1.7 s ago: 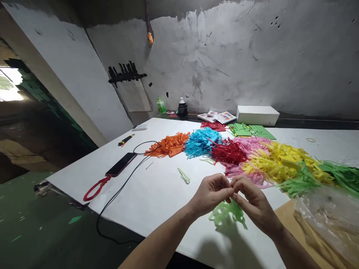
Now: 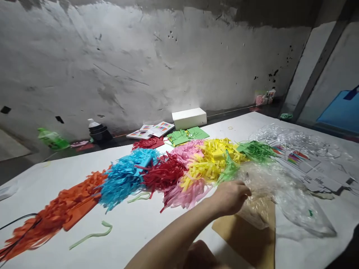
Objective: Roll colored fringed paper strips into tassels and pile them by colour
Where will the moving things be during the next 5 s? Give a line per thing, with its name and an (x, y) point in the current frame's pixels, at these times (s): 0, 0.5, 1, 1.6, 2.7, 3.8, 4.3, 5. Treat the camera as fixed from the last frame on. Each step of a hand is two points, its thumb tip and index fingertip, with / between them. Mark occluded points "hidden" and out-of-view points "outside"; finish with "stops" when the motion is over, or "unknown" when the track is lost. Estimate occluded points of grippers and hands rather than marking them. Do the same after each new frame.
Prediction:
light green paper tassel: hidden hidden (179, 266) outside outside outside (185, 268) outside
left hand: (243, 196)/(248, 197) (249, 196)/(250, 194) (236, 188)/(231, 188) (173, 242)/(176, 244) (177, 243)/(185, 257) (179, 244)/(180, 255) (177, 242)/(178, 256) (179, 244)/(182, 250)

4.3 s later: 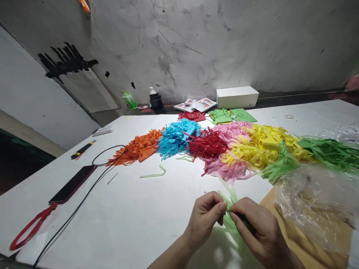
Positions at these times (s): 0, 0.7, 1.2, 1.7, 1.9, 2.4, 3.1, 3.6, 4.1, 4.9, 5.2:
light green paper tassel: (233, 226) (234, 237) (237, 233) (234, 232) (234, 232) (234, 233) (232, 238) (233, 238) (237, 239) (229, 236) (230, 232)
left hand: (227, 203)/(223, 213) (230, 205)/(228, 211) (228, 205)/(226, 211) (230, 207)/(226, 211) (230, 208)/(227, 213) (230, 208)/(227, 212) (229, 212)/(226, 215) (229, 210)/(226, 212) (229, 210)/(226, 212) (231, 211)/(226, 214) (226, 206)/(222, 209)
right hand: (236, 215)/(232, 221) (237, 215)/(228, 206) (239, 215)/(233, 213) (238, 217)/(233, 220) (239, 216)/(234, 220) (239, 218)/(232, 224) (237, 212)/(234, 219) (237, 214)/(233, 219) (234, 210)/(232, 218) (234, 210)/(233, 212) (231, 209)/(230, 215)

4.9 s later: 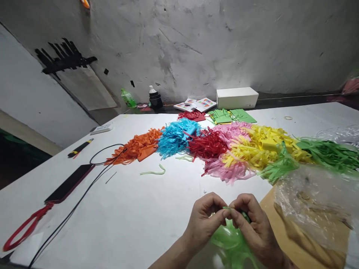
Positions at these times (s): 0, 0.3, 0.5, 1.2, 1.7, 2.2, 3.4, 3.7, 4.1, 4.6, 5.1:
light green paper tassel: (230, 236) (230, 233) (230, 237) (239, 248) (232, 252) (238, 248) (227, 258) outside (239, 236) (272, 184) (288, 159)
pile of yellow fringed paper: (263, 146) (263, 146) (263, 146) (263, 146) (263, 146) (263, 146) (263, 146) (263, 146) (263, 146) (263, 146) (256, 142)
left hand: (232, 211)/(227, 214) (227, 206)/(223, 209) (229, 207)/(225, 208) (235, 222)/(231, 226) (238, 220)/(232, 223) (231, 212)/(230, 217) (231, 219)/(228, 217) (242, 230)/(238, 228) (234, 226)/(236, 228) (215, 218)/(215, 223) (198, 193)/(195, 201)
right hand: (235, 210)/(234, 212) (232, 209)/(231, 216) (229, 207)/(229, 217) (241, 207)/(240, 215) (236, 210)/(238, 218) (236, 210)/(233, 214) (235, 211)/(237, 220) (239, 213)/(240, 221) (256, 196)/(254, 197) unknown

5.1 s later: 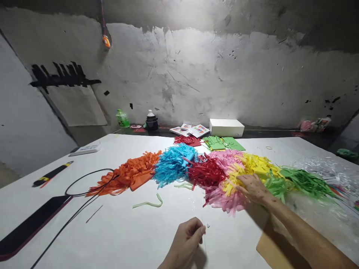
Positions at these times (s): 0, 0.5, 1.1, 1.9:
pile of dark red fringed paper: (206, 172) (206, 172) (206, 172) (215, 171)
pile of pink fringed paper: (225, 178) (225, 178) (234, 180) (187, 170)
right hand: (237, 186)/(235, 182) (233, 186)/(230, 180) (245, 183)/(242, 186) (225, 164)/(224, 162)

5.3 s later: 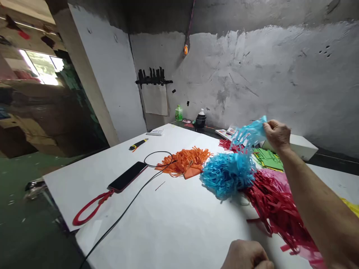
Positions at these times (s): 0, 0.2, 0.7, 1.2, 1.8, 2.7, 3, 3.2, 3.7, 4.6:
blue fringed paper strip: (251, 132) (270, 128) (261, 248) (264, 264) (269, 237) outside outside outside outside outside
right hand: (260, 125)/(261, 131) (285, 119)/(284, 127) (265, 260)/(262, 252) (288, 254)/(288, 257) (300, 230)/(284, 228) outside outside outside outside outside

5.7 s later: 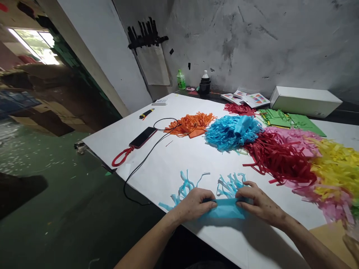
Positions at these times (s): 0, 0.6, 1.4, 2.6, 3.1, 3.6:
blue fringed paper strip: (225, 208) (225, 203) (223, 203) (239, 204) (228, 205) (229, 207)
left hand: (214, 204)/(214, 209) (208, 199)/(211, 204) (214, 207)/(212, 212) (219, 204)/(219, 209) stops
right hand: (239, 201)/(239, 204) (246, 198)/(237, 203) (240, 208)/(227, 200) (274, 196)/(263, 194) (242, 206)/(234, 211) (243, 204)/(245, 211)

